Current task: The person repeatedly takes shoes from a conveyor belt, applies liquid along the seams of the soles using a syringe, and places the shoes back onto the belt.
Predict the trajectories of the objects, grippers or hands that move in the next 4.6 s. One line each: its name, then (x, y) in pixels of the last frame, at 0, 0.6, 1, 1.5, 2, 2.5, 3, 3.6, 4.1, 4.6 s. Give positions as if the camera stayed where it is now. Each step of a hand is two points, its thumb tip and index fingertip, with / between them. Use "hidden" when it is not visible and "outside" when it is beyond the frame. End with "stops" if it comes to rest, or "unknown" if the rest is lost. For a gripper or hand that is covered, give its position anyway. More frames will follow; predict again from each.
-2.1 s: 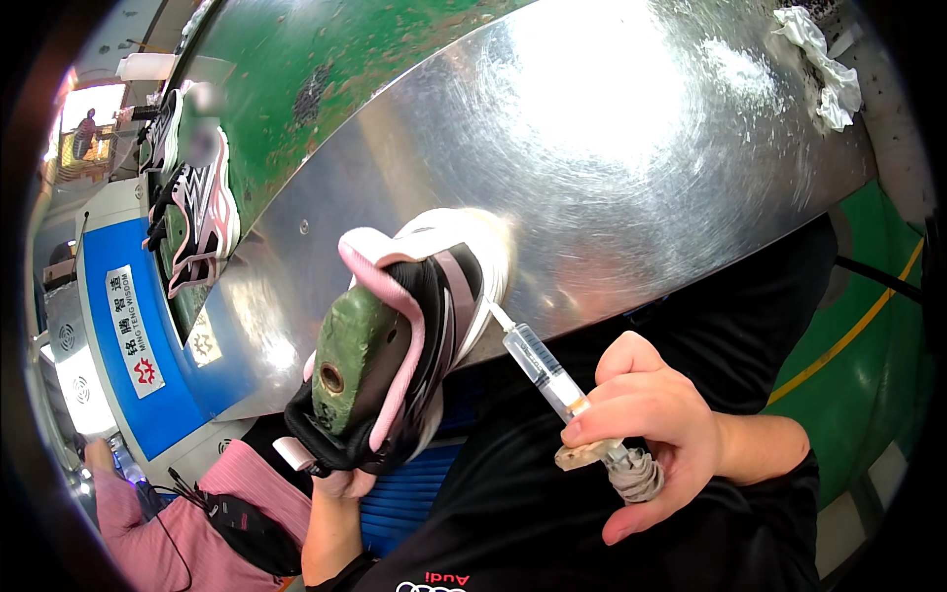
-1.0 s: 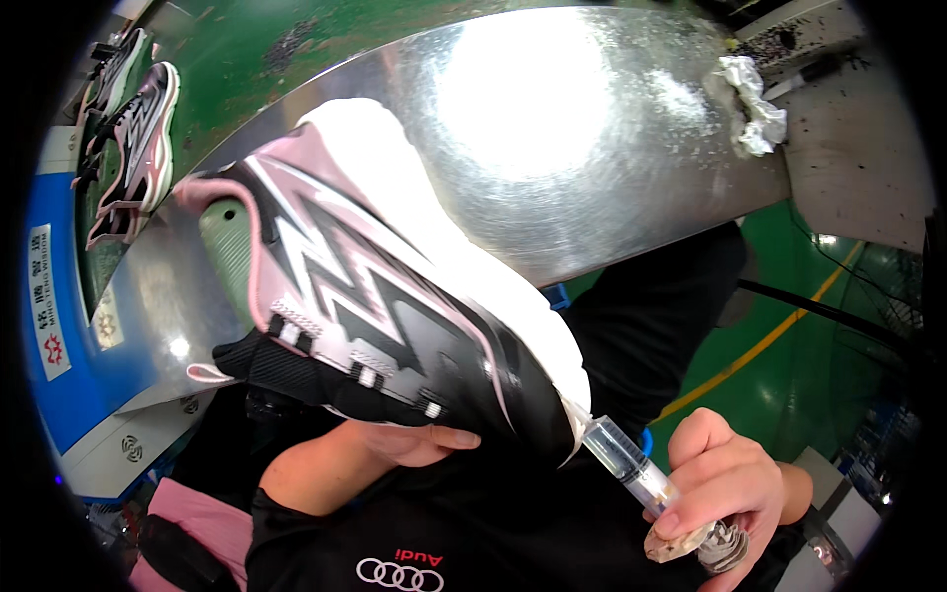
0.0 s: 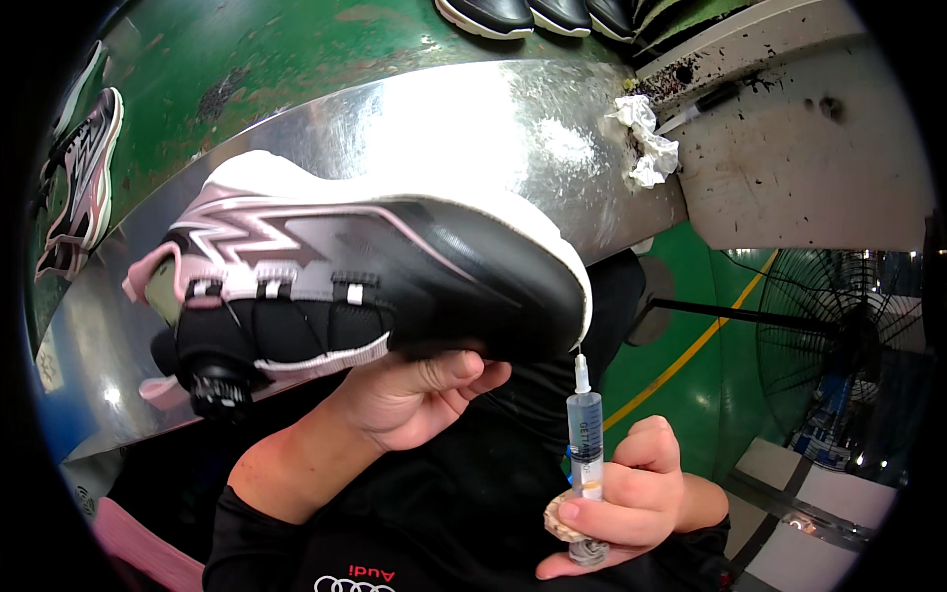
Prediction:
clear syringe with wrapped plunger: (587, 462) (559, 445) (645, 432) (551, 194) (560, 190) (540, 189) (558, 197) (597, 223) (576, 206) (312, 267)
black and pink sneaker: (363, 281) (353, 277) (347, 274) (300, 203) outside stops
black and pink sneaker: (81, 185) (81, 185) (81, 185) (81, 185) (81, 185) (100, 152) (198, 256) (231, 225) (160, 253) (100, 299)
right hand: (537, 563)/(559, 512) (514, 498)/(527, 483) (547, 505)/(611, 474) (501, 258)/(541, 192) (503, 259)/(547, 197) (490, 258)/(533, 202) (515, 271)/(554, 203) (577, 288)/(594, 215) (782, 443)/(648, 221) unknown

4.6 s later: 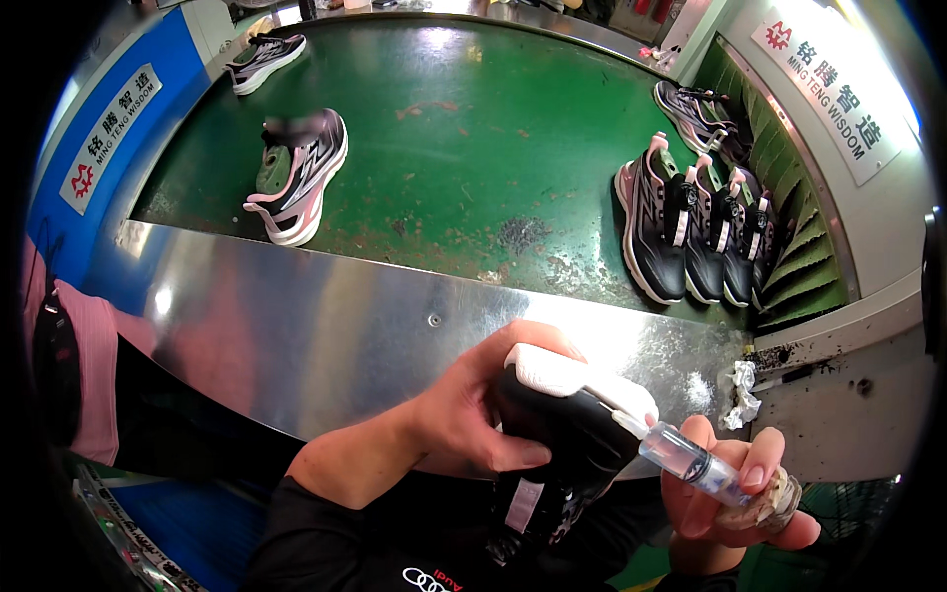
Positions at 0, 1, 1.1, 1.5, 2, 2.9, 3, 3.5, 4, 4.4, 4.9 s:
clear syringe with wrapped plunger: (707, 472) (697, 467) (693, 461) (672, 456) (645, 478) (624, 515) (622, 514) (612, 501) (602, 486) (591, 491) (592, 502)
black and pink sneaker: (570, 437) (557, 429) (553, 417) (549, 395) (553, 381) (536, 395) (532, 396) (480, 409) (434, 401) (434, 405) (467, 427)
left hand: (542, 467)/(571, 349) (520, 442)/(550, 329) (517, 429)/(542, 317) (506, 365)/(532, 284) (467, 315)/(521, 275) (460, 266)/(504, 268) (456, 268)/(499, 268) (397, 287)/(433, 298) (349, 363)/(352, 326) (316, 405)/(342, 380) (400, 541)/(412, 477)
right hand: (814, 516)/(753, 482) (792, 527)/(732, 482) (786, 529)/(731, 478) (749, 530)/(698, 470) (710, 537)/(667, 489) (672, 578)/(648, 530) (671, 577)/(647, 529) (645, 576)/(624, 520) (612, 565)/(615, 501) (591, 569)/(603, 509) (589, 590)/(600, 522)

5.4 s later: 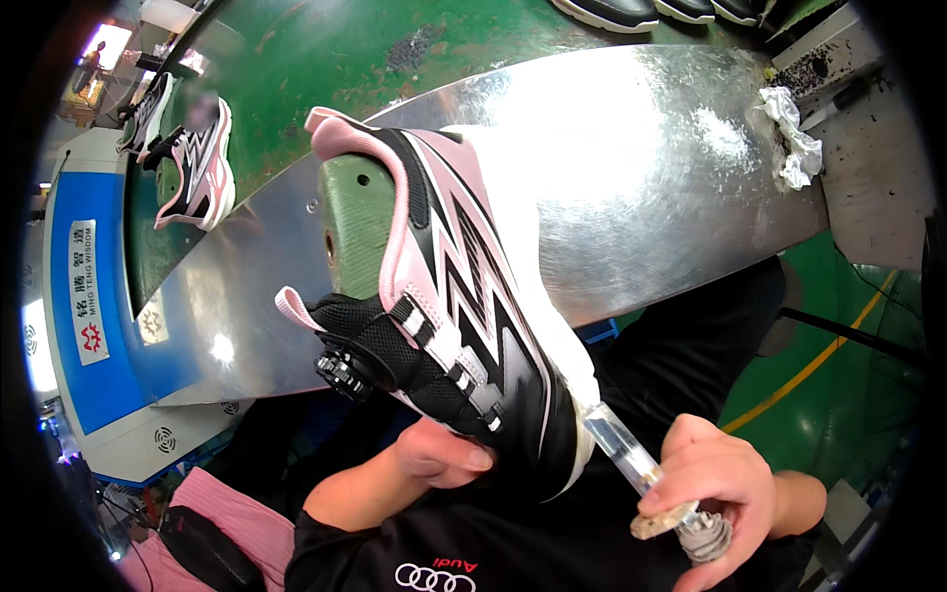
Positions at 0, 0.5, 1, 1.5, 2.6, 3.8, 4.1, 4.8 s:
clear syringe with wrapped plunger: (636, 465) (735, 515) (734, 485) (716, 455) (737, 293) (583, 194) (590, 224) (638, 172)
black and pink sneaker: (444, 303) (535, 304) (564, 280) (554, 233) (431, 247) (379, 253) (384, 251) (369, 254)
left hand: (478, 466)/(527, 389) (579, 422)/(623, 377) (631, 371)/(647, 263) (672, 343)/(691, 305) (327, 408)/(331, 335) (239, 220)/(297, 195) (236, 217)/(296, 191) (229, 225)/(279, 193)
right hand: outside/(646, 512) outside/(731, 572) outside/(707, 535) (645, 507)/(671, 495) (675, 392)/(730, 306) (553, 390)/(581, 215) (548, 405)/(584, 249) (700, 262)/(623, 167)

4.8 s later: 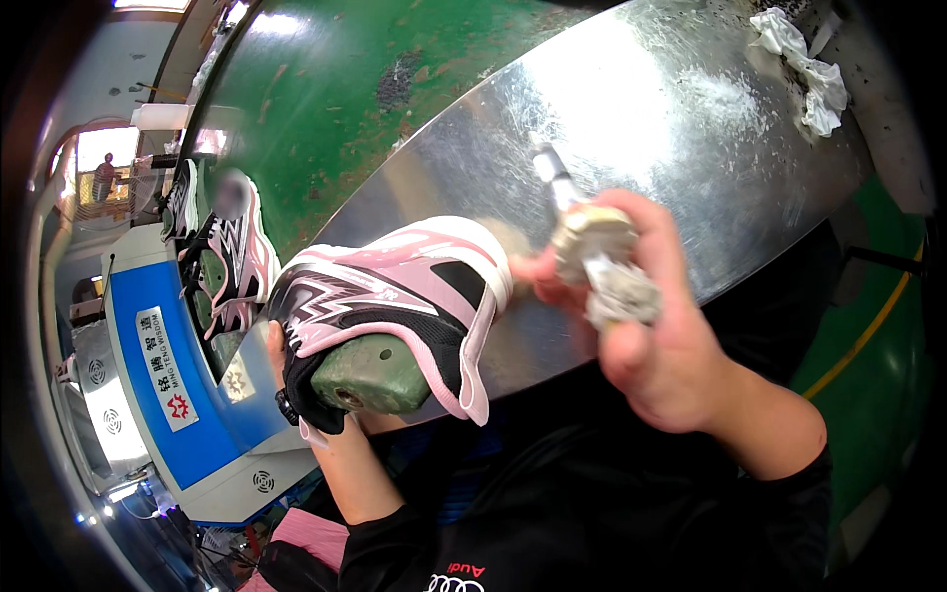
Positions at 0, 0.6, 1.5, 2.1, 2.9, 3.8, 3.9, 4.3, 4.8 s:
clear syringe with wrapped plunger: (577, 219) (693, 353) (590, 350) (580, 380) (773, 259) (714, 168) (717, 167) (733, 161) (742, 213)
black and pink sneaker: (392, 318) hidden hidden hidden hidden outside stops
black and pink sneaker: (240, 247) (240, 247) (240, 247) (240, 247) (240, 247) (240, 247) (240, 247) (253, 227) (324, 291)
right hand: (637, 347)/(583, 196) (799, 498)/(726, 368) (769, 443)/(630, 358) (715, 511)/(612, 405) (747, 509)/(797, 311) (680, 258)/(713, 165) (684, 258)/(717, 166) (697, 241)/(727, 149) (719, 270)/(737, 199)

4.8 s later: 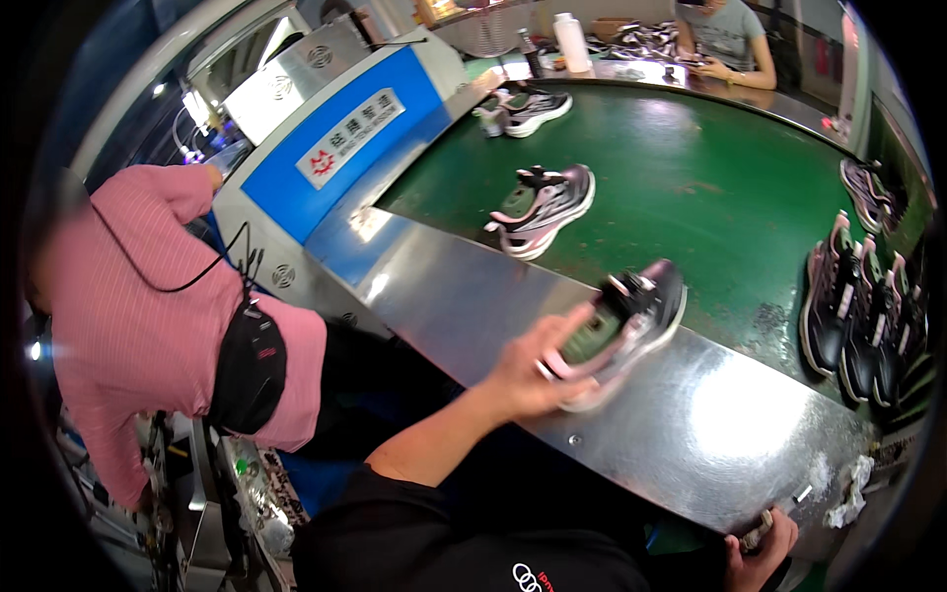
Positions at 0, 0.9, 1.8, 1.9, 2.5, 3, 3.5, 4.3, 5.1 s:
clear syringe with wrapped plunger: (772, 518) (801, 522) (801, 453) (795, 450) (779, 442) (783, 450) (764, 463) (715, 515) (697, 543)
black and pink sneaker: (618, 333) (670, 376) (693, 396) (692, 394) (688, 394) (693, 388) (689, 372) (677, 384) (653, 402)
left hand: (586, 388)/(582, 308) (704, 287)/(677, 269) (673, 401)/(709, 326) (671, 409)/(708, 331) (666, 426)/(707, 344) (665, 409)/(704, 327) (662, 340)/(697, 308) (646, 283)/(683, 291) (646, 278)/(672, 288)
right hand: (736, 535)/(777, 510) (784, 548)/(813, 507) unknown

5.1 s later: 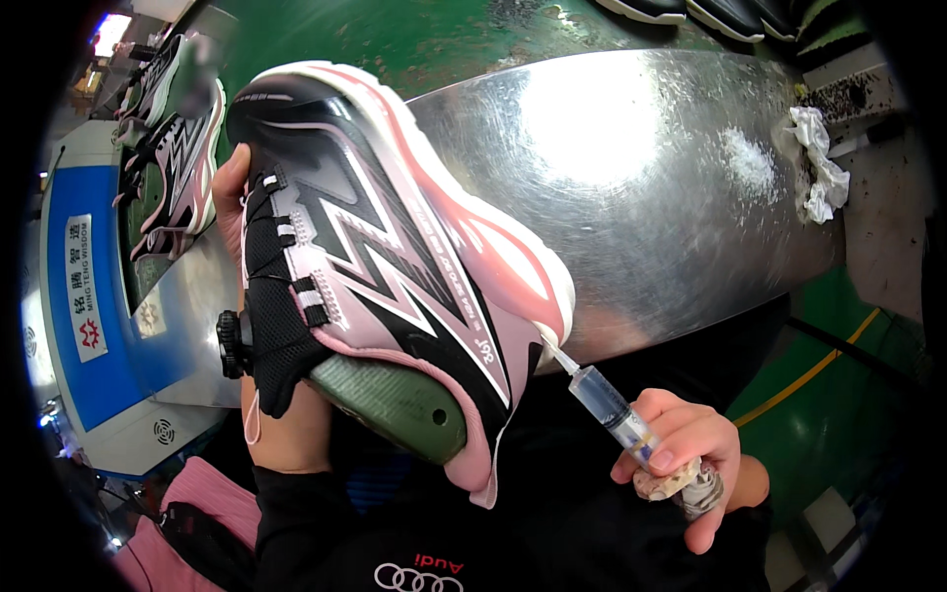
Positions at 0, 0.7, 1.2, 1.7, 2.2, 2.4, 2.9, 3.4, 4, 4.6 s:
clear syringe with wrapped plunger: (632, 431) (588, 392) (567, 397) (554, 426) (584, 514) (639, 547) (716, 554) (702, 538) (676, 526) (764, 440)
black and pink sneaker: (397, 266) (344, 307) (346, 324) (384, 332) (405, 336) (437, 345) (515, 357) (534, 340) (528, 317) (451, 356)
left hand: (231, 153)/(279, 118) (213, 291)/(245, 259) (241, 388)/(258, 347) (355, 486)/(365, 397) (440, 508)/(479, 417) (487, 495)/(529, 403) (587, 460)/(622, 404) (621, 449)/(645, 319) (634, 442)/(667, 388) (517, 502)/(561, 433)
right hand: (695, 559)/(654, 469) (628, 533)/(604, 431) (595, 531)/(583, 435) (578, 573)/(566, 474) outside/(594, 556) outside/(635, 591) outside outside/(665, 589) (601, 562)/(628, 560) (666, 495)/(747, 453)

